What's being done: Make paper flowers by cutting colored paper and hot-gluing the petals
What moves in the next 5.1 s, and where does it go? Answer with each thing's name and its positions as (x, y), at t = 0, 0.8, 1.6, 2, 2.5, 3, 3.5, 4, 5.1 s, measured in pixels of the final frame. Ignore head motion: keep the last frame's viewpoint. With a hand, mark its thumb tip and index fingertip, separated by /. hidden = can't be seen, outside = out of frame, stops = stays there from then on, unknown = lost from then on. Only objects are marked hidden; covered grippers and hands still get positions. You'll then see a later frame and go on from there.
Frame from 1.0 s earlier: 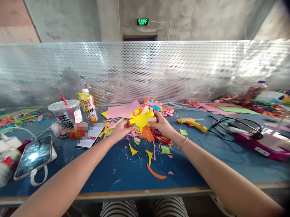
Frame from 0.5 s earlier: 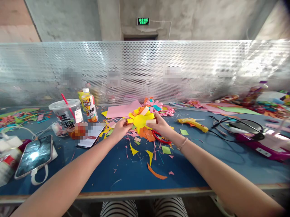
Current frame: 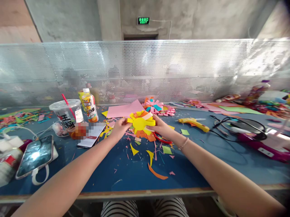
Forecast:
right hand: (146, 127)/(144, 117) (145, 129)/(142, 118) (147, 125)/(145, 115) (147, 125)/(145, 117) (147, 127)/(144, 115) (147, 129)/(142, 117) (150, 133)/(142, 118) (147, 134)/(140, 119) (147, 133)/(140, 121)

